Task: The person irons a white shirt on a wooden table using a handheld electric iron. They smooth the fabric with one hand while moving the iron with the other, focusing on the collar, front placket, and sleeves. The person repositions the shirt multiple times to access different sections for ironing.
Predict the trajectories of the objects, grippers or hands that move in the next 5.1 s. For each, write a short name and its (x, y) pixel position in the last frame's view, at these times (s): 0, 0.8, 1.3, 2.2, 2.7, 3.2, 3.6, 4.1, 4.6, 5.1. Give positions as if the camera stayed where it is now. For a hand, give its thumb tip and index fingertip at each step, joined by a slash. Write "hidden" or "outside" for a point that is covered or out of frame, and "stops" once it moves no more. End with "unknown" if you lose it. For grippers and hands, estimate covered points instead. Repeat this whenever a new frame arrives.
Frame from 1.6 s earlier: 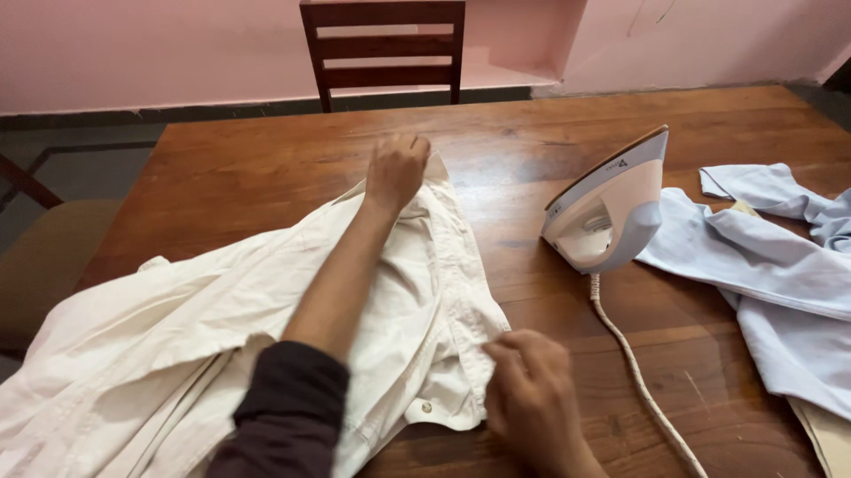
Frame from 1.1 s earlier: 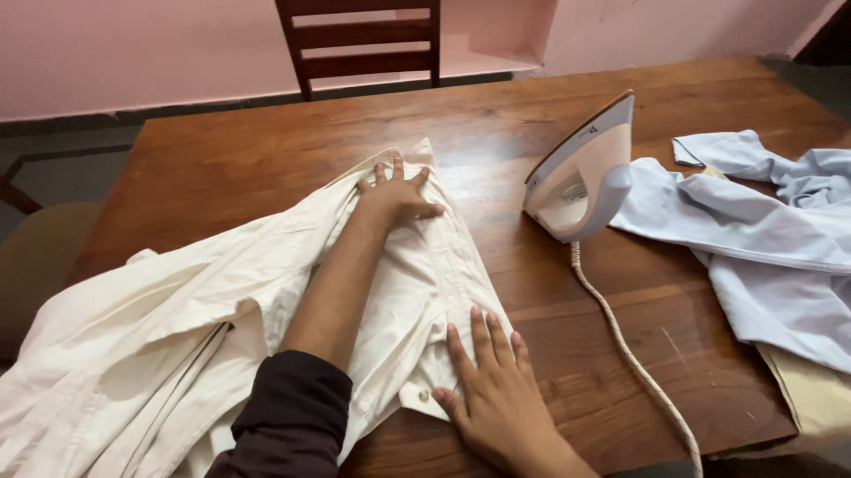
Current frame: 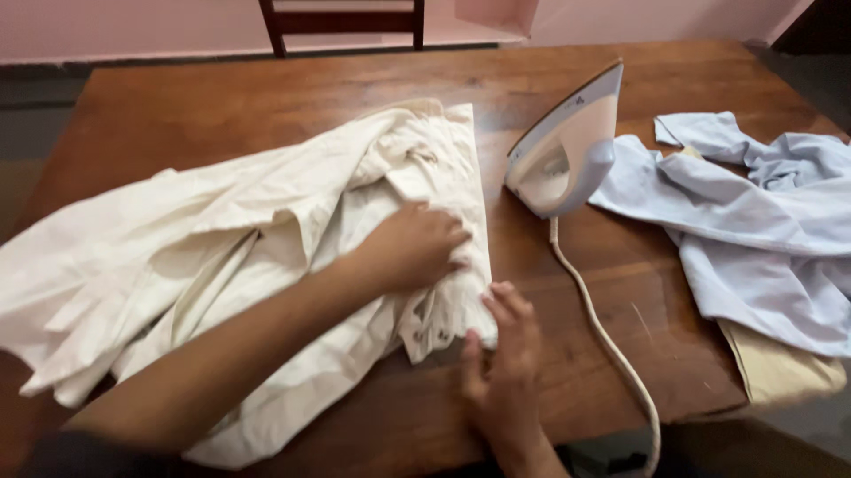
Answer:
blue and white electric iron: (569, 149) (553, 167) (482, 244) (461, 280) (462, 306) (462, 329) (457, 312) (468, 218) (465, 163) (462, 142)
white shirt: (273, 246) (253, 272) (256, 263) (246, 270) stops
left hand: (462, 274)/(458, 246) (448, 276)/(443, 256) (433, 294)/(436, 239) (426, 301)/(434, 232) (425, 304)/(434, 235) (421, 303)/(433, 236) (423, 302)/(433, 238) (430, 299)/(436, 235) (422, 185)/(425, 174) (402, 176)/(397, 140)
right hand: (472, 331)/(485, 295) (558, 174)/(598, 152) (498, 185)/(525, 176) (477, 205)/(480, 208) (469, 221)/(493, 214) (465, 259)/(490, 251) (467, 244)/(484, 235) (473, 165)/(483, 153) (467, 119)/(471, 104) (461, 100)/(467, 89)

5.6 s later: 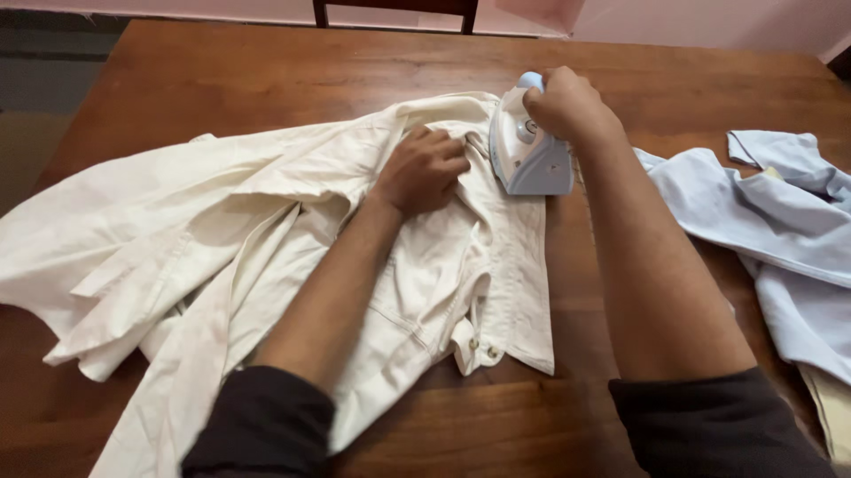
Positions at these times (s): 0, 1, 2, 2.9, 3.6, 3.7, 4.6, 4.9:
blue and white electric iron: (529, 142) (536, 244) (537, 323) (541, 198) (530, 130) (532, 134) (535, 239) (544, 276)
left hand: (452, 176)/(462, 173) (453, 341)/(477, 292) (455, 346)/(473, 299) (457, 173)/(460, 147) (455, 175)/(458, 143) (457, 173)/(457, 143) (491, 280)/(473, 274) (481, 293)/(466, 285)
right hand: (535, 96)/(541, 86) (545, 193)/(558, 189) (551, 268)/(570, 254) (544, 147)/(555, 135) (531, 89)/(540, 78) (531, 90)/(540, 81) (544, 188)/(557, 183) (548, 224)/(568, 215)

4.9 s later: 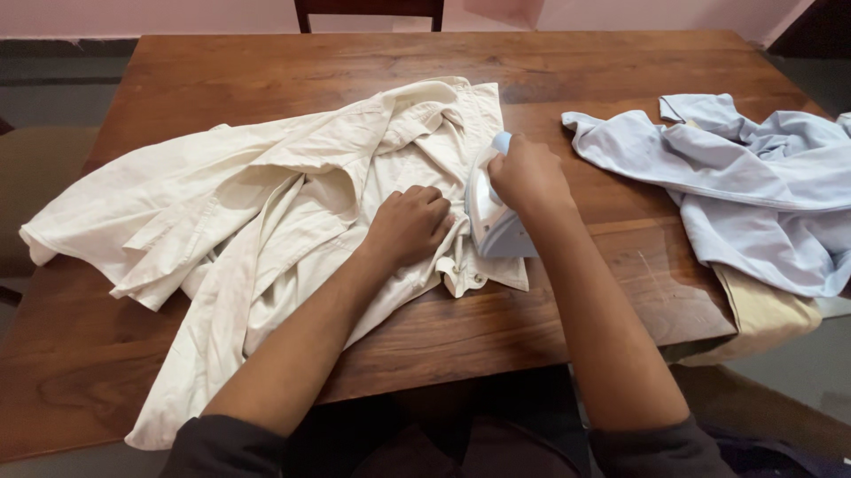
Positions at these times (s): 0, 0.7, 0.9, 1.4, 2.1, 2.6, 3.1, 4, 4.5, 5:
blue and white electric iron: (500, 203) (504, 233) (505, 202) (498, 131) (487, 103) (493, 132) (501, 187) (504, 245) (504, 178) (494, 125)
left hand: (452, 218)/(440, 215) (438, 202)/(433, 188) (434, 175)/(432, 162) (454, 129)/(447, 114) (449, 133)/(442, 117) (438, 132)/(441, 127) (464, 222)/(459, 205) (456, 236)/(450, 221) (455, 196)/(452, 185) (447, 134)/(438, 116)
right hand: (498, 159)/(514, 154) (505, 182)/(520, 173) (505, 155)/(520, 152) (495, 88)/(503, 76) (483, 63)/(488, 55) (487, 89)/(497, 81) (504, 140)/(519, 137) (506, 195)/(527, 187) (499, 133)/(514, 128) (490, 84)/(495, 70)

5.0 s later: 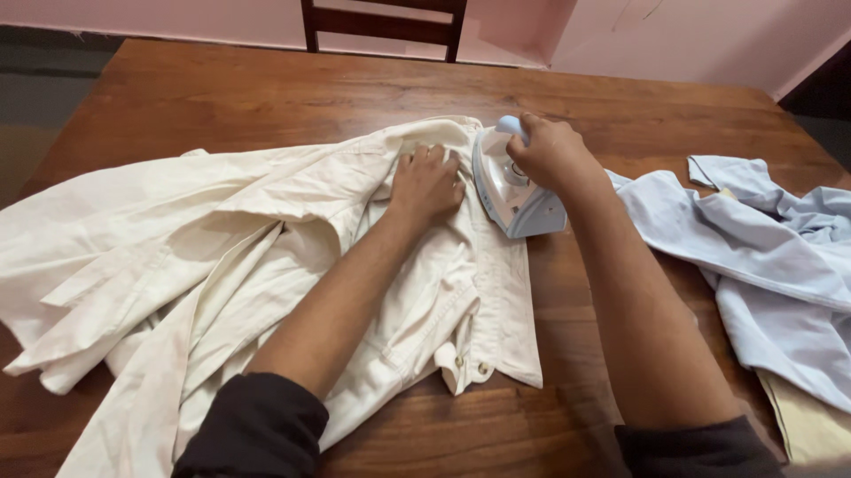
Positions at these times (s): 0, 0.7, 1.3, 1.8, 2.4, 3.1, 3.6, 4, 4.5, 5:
blue and white electric iron: (516, 183) (508, 156) (513, 197) (523, 262) (529, 331) (528, 247) (518, 182) (509, 155) (514, 182) (522, 244)
left hand: (461, 186)/(452, 164) (457, 193)/(449, 168) (460, 238)/(446, 229) (449, 297)/(435, 276) (451, 299)/(437, 281) (445, 279)/(435, 263) (454, 197)/(447, 174) (451, 197)/(445, 171) (439, 192)/(447, 180) (436, 263)/(432, 252)
right hand: (515, 138)/(521, 120) (508, 115)/(517, 106) (517, 152)/(530, 148) (528, 211)/(541, 206) (538, 278)/(556, 261) (532, 199)/(541, 190) (518, 139)/(523, 121) (509, 114)/(516, 100) (514, 134)/(527, 129) (524, 198)/(541, 189)

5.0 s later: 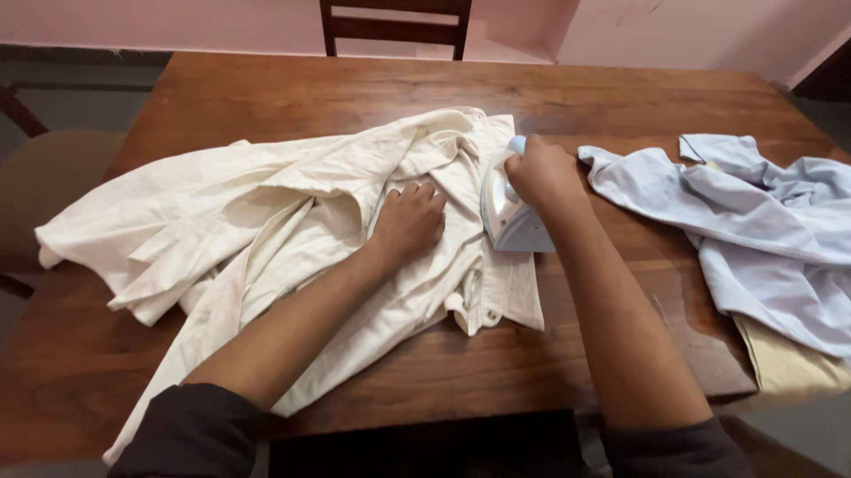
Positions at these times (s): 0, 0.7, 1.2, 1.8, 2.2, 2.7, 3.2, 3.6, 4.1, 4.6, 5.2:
blue and white electric iron: (515, 202) (521, 272) (521, 263) (515, 179) (509, 149) (506, 134) (510, 168) (511, 218) (518, 265) (515, 226) (505, 160)
left hand: (439, 218)/(436, 210) (441, 255)/(437, 245) (445, 242)/(439, 228) (465, 153)/(459, 143) (464, 147)/(461, 130) (463, 143)/(460, 134) (451, 185)/(451, 169) (452, 223)/(453, 209) (453, 220)/(450, 216) (451, 222)/(449, 213) (466, 181)/(466, 173)
right hand: (515, 159)/(530, 154) (525, 226)/(540, 214) (523, 216)/(539, 207) (515, 133)/(526, 120) (509, 107)/(513, 103) (504, 94)/(510, 82) (511, 124)/(525, 117) (510, 173)/(526, 164) (519, 214)/(535, 204) (511, 179)/(526, 169) (503, 115)/(513, 109)

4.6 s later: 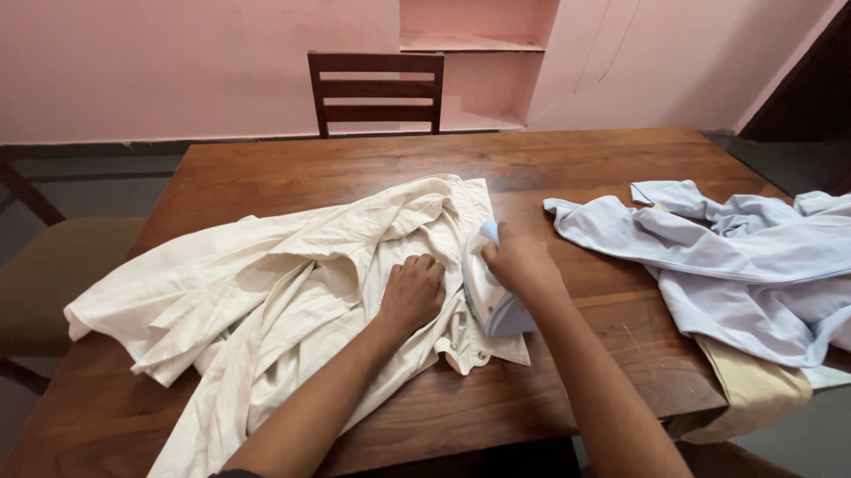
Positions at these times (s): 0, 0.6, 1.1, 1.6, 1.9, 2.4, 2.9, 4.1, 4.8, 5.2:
blue and white electric iron: (496, 284) (484, 227) (479, 205) (479, 212) (489, 235) (498, 292) (508, 319) (552, 273) (558, 197) (566, 209)
left hand: (440, 284)/(438, 277) (451, 248)/(450, 241) (450, 240)/(448, 230) (447, 246)/(446, 241) (445, 255)/(445, 245) (445, 298)/(441, 287) (446, 300)/(442, 289) (444, 299)/(441, 283) (443, 300)/(441, 283) (436, 296)/(436, 280)
right hand: (487, 244)/(500, 234) (477, 191)/(486, 185) (474, 170)/(477, 163) (473, 180)/(480, 174) (481, 199)/(492, 193) (491, 252)/(504, 242) (502, 274)/(517, 262) (544, 236)/(558, 226) (566, 202)/(586, 188) (568, 237)/(591, 224)

